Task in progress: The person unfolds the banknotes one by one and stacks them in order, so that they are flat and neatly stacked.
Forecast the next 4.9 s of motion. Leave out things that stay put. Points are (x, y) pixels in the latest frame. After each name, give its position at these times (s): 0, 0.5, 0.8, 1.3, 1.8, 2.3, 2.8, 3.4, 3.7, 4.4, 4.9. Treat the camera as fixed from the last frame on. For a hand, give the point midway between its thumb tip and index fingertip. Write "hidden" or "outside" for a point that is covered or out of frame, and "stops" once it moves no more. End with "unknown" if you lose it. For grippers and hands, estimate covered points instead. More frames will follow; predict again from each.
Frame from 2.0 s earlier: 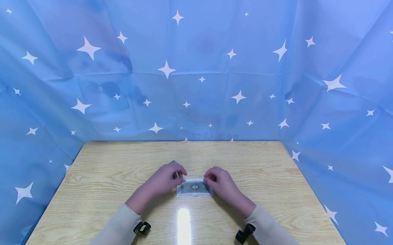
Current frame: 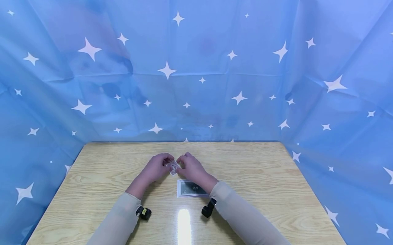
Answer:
pinkish-brown banknote: (174, 167) (173, 167) (175, 162) (178, 162) (185, 165) (188, 168) (190, 168) (192, 168) (193, 169) (190, 171) (194, 180)
left hand: (177, 164) (179, 161) (179, 157) (182, 158) (189, 164) (192, 164) (194, 164) (193, 165) (193, 166) (193, 168) (194, 176)
right hand: (181, 167) (181, 166) (184, 162) (187, 161) (191, 159) (195, 162) (197, 162) (200, 162) (201, 163) (203, 165) (208, 173)

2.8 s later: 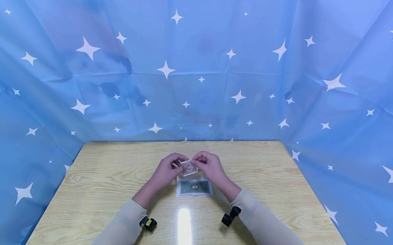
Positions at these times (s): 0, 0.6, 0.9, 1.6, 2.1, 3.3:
pinkish-brown banknote: (189, 167) (191, 167) (192, 168) (190, 170) (193, 179) (194, 187)
left hand: (193, 164) (193, 164) (193, 165) (192, 167) (193, 175) (193, 182)
right hand: (196, 162) (199, 162) (201, 162) (203, 164) (207, 173) (208, 182)

